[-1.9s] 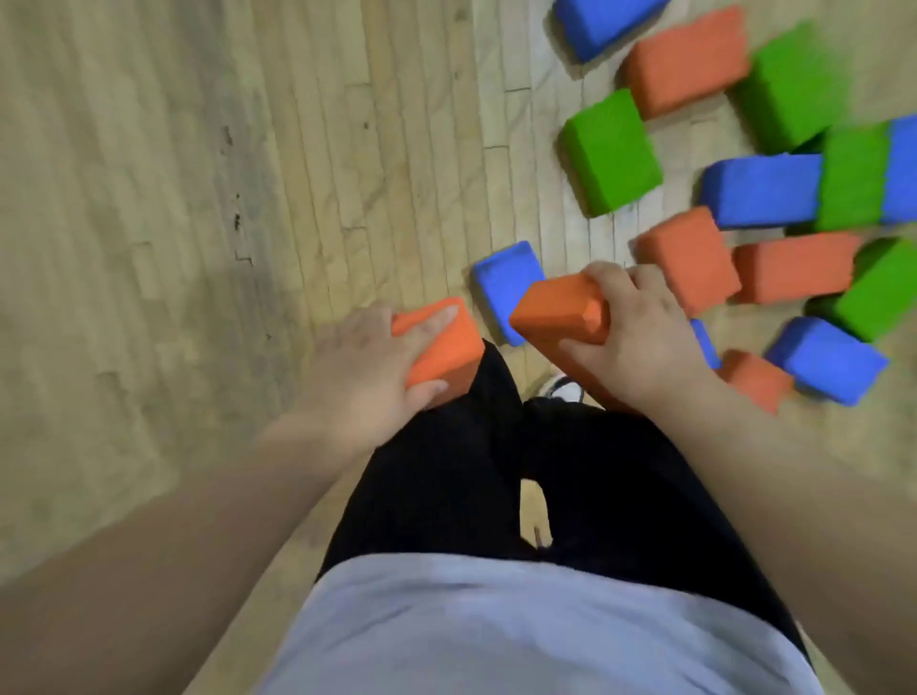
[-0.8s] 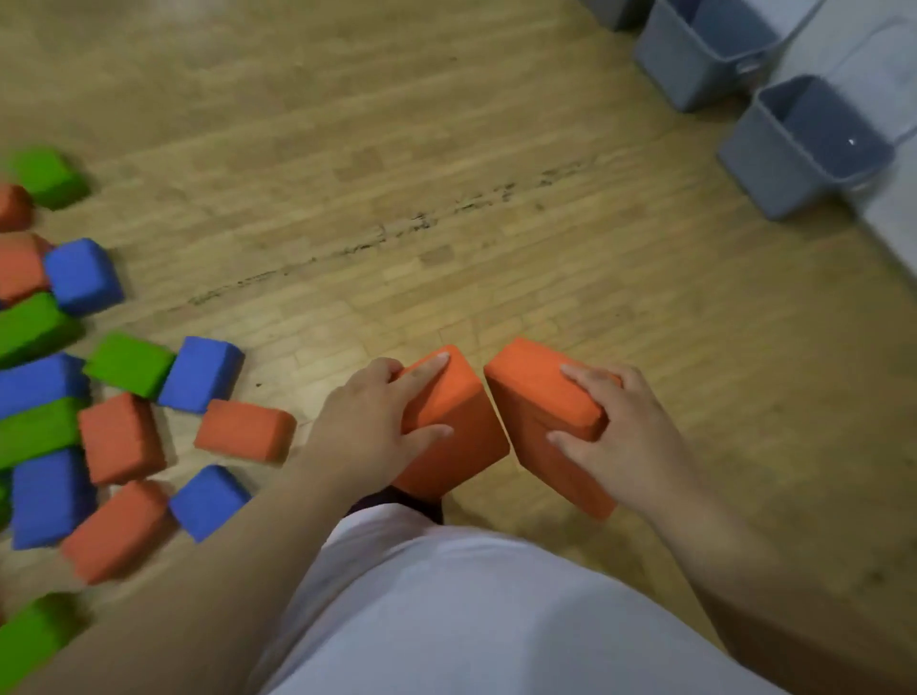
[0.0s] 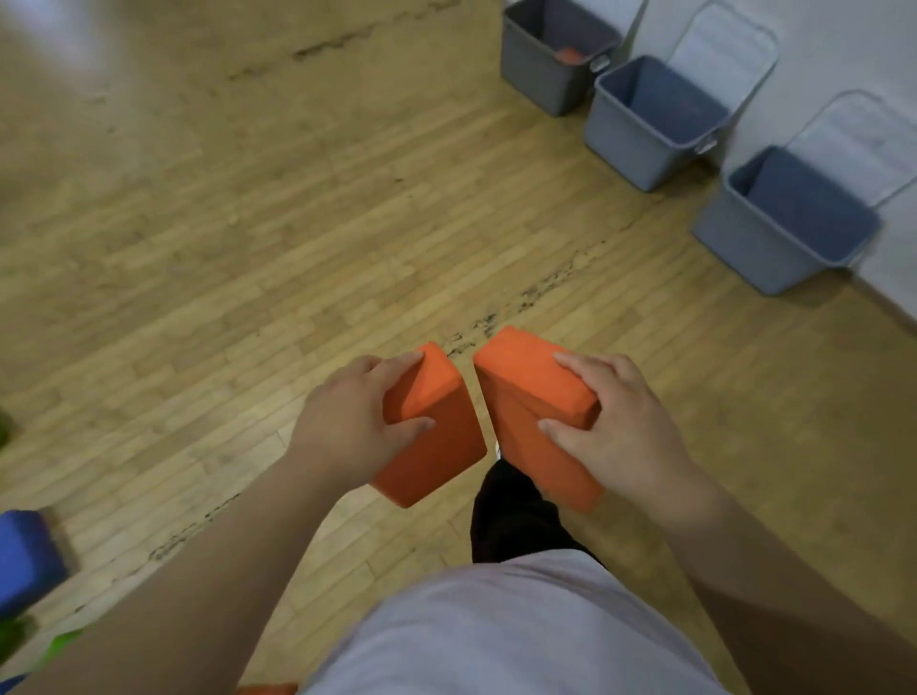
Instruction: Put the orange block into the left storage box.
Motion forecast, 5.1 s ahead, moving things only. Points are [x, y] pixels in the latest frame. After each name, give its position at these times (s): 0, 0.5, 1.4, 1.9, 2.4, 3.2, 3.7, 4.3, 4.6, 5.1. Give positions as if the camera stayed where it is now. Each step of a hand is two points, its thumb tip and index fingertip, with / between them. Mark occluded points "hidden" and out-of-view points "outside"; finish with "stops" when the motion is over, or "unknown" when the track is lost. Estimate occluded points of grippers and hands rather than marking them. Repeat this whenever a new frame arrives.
orange foam block: [433, 427] [465, 156] outside outside outside outside [554, 19] [553, 10] stops
orange foam block: [537, 414] [551, 182] [530, 5] outside outside [577, 25] [580, 74] [591, 47] stops
left hand: [432, 418]/[416, 347] [464, 129]/[441, 82] outside outside outside outside [559, 28]/[569, 30] outside outside outside
right hand: [543, 421]/[559, 351] [557, 135]/[567, 87] outside outside outside outside [590, 26]/[607, 25] [573, 2]/[594, 6] outside outside

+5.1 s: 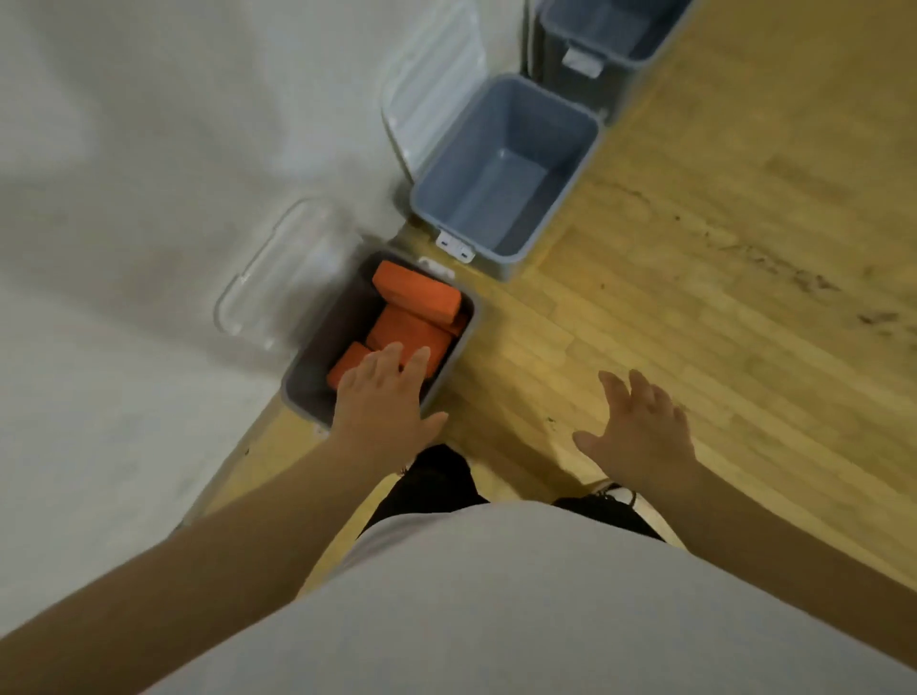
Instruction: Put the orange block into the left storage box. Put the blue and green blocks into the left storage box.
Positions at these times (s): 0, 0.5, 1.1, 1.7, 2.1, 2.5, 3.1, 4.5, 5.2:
left hand: [449, 410]/[421, 341] [900, 440]/[907, 349] outside outside outside outside outside outside outside
right hand: [574, 429]/[607, 369] outside outside outside outside outside outside outside outside

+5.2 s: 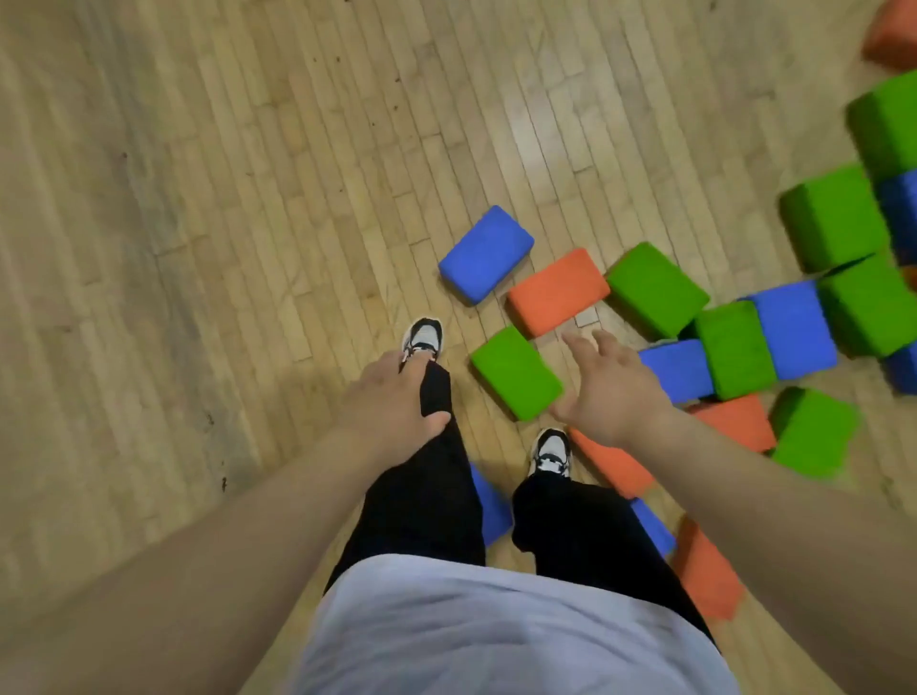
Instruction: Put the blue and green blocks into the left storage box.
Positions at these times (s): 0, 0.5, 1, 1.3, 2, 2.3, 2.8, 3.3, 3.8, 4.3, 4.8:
blue foam block: [486, 254] [486, 254] [489, 253] [492, 257] [779, 620] outside outside outside outside outside hidden
green foam block: [516, 373] [516, 373] [500, 375] [498, 380] outside outside outside outside outside outside outside
left hand: [450, 410]/[423, 346] [473, 284]/[467, 244] [473, 286]/[452, 248] [469, 283]/[463, 247] [768, 624]/[838, 585] outside outside outside outside unknown
right hand: [549, 410]/[569, 336] [483, 347]/[508, 315] [485, 353]/[512, 314] [493, 361]/[512, 333] outside outside outside outside outside outside unknown

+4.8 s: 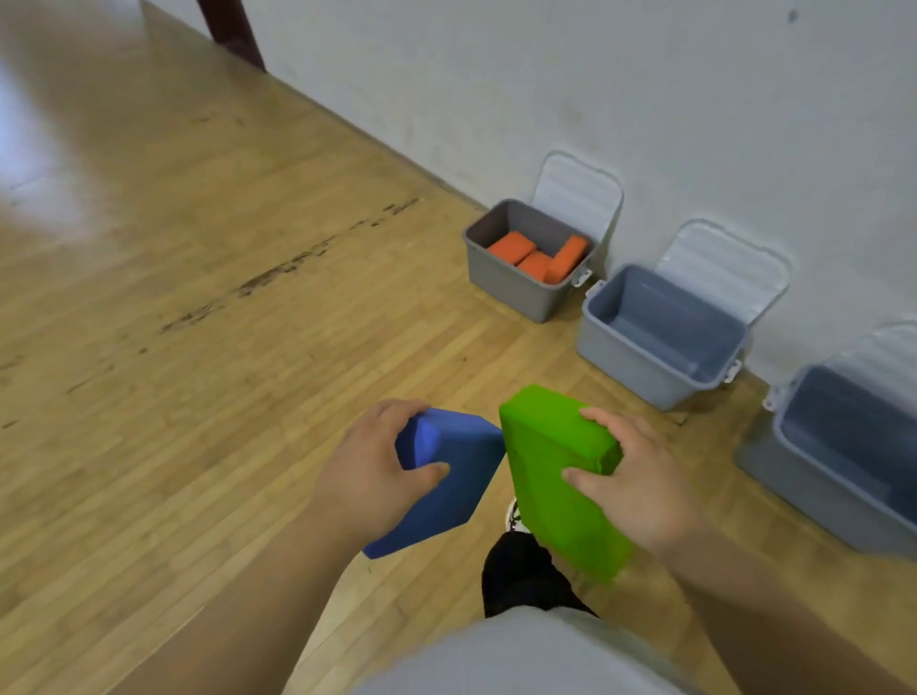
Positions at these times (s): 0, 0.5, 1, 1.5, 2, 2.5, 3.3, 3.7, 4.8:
blue foam block: [444, 476] [428, 244] [450, 135] [489, 114] [514, 192] [518, 224] [519, 220] [519, 220] hidden
green foam block: [562, 477] [515, 239] [522, 176] [539, 152] [545, 214] [546, 238] [543, 246] [547, 216] hidden
left hand: [444, 459]/[429, 402] [422, 235]/[407, 205] [451, 130]/[459, 108] [489, 111]/[498, 101] [523, 190]/[533, 190] [522, 229]/[532, 224] [505, 239]/[516, 235] [505, 203]/[520, 200] [524, 243]/[554, 265]
right hand: [564, 468]/[580, 407] [518, 215]/[525, 180] [531, 156]/[554, 141] [551, 142]/[567, 136] [556, 211]/[567, 208] [552, 243]/[564, 236] [522, 258]/[542, 258] [521, 223]/[543, 232] [464, 260]/[461, 296]

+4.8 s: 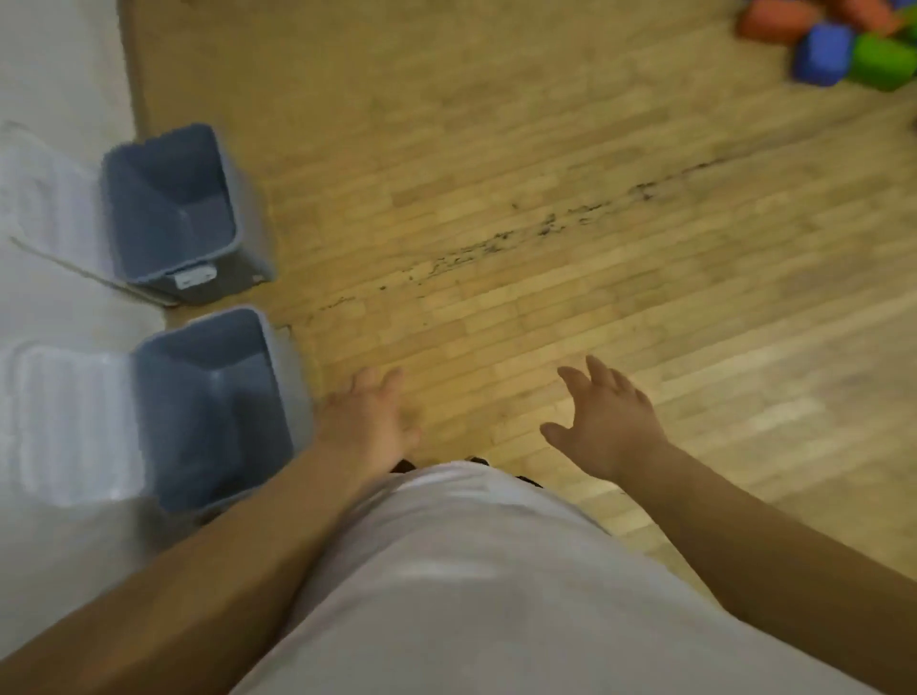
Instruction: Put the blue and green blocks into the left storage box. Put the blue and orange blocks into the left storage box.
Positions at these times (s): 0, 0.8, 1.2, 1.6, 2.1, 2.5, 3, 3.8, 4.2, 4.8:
left hand: [425, 421]/[400, 363] [624, 110]/[623, 71] outside outside outside outside outside outside outside outside
right hand: [542, 423]/[566, 365] [723, 158]/[767, 138] [846, 46]/[889, 31] outside outside outside outside outside outside outside

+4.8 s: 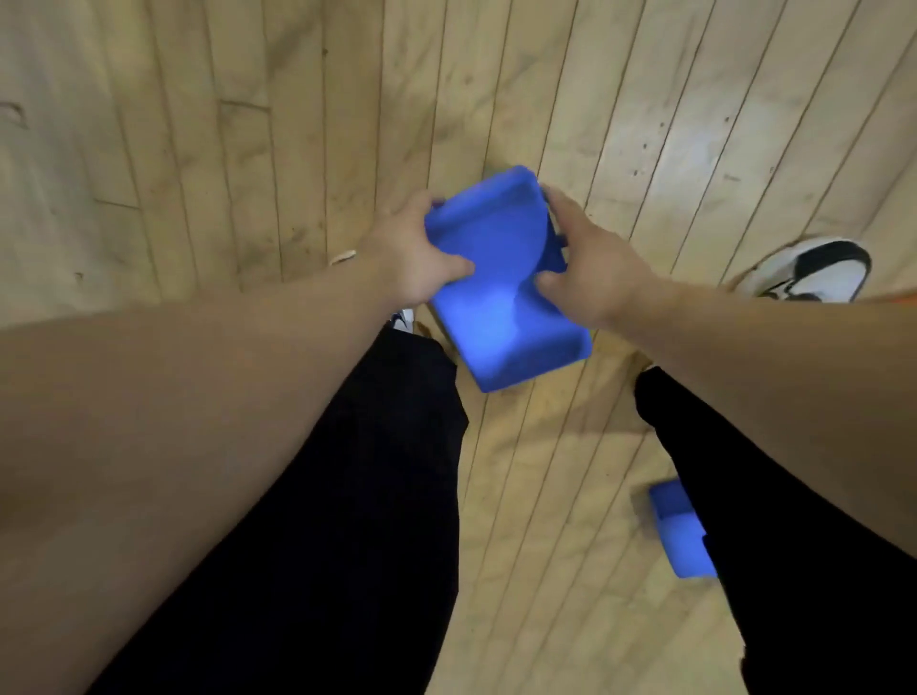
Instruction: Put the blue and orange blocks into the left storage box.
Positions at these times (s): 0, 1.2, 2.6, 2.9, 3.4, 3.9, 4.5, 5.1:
blue foam block: [504, 279] outside hidden hidden hidden hidden outside outside
left hand: [469, 268]/[448, 215] outside unknown
right hand: [546, 274]/[548, 185] outside unknown

